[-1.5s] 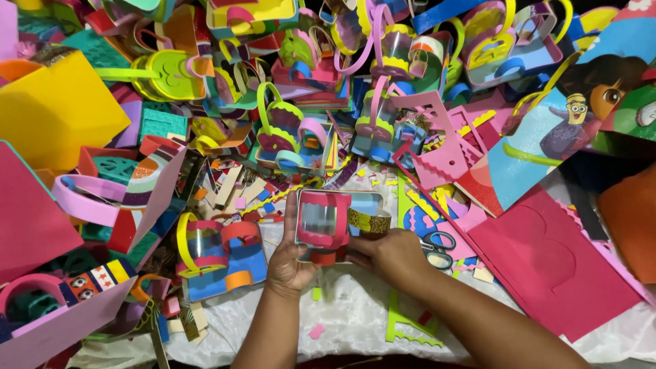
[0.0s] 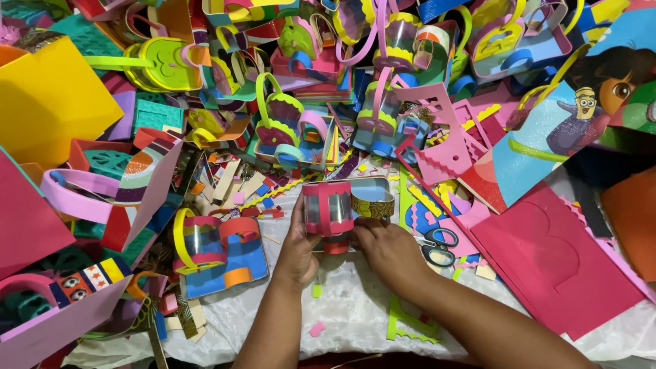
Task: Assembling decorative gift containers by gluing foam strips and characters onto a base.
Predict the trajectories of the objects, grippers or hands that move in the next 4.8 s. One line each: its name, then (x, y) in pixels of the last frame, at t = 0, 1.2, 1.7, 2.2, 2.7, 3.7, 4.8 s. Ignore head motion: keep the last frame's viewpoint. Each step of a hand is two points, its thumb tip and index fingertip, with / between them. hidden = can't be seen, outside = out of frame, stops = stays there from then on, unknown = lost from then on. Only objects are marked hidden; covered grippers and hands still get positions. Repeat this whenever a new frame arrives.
light blue foam gift tray with pink-handled clear container: (344, 213) (320, 195) (328, 198) (325, 208) (330, 210) outside outside
left hand: (331, 231)/(303, 192) (298, 219)/(295, 203) (267, 211)/(303, 196) (277, 217)/(309, 197) (289, 224)/(313, 198) (298, 214)/(311, 195) (302, 211)/(316, 197)
right hand: (363, 239)/(356, 230) (358, 253)/(364, 253) (369, 228)/(369, 199) (371, 233)/(370, 205) (376, 228)/(374, 204) outside outside

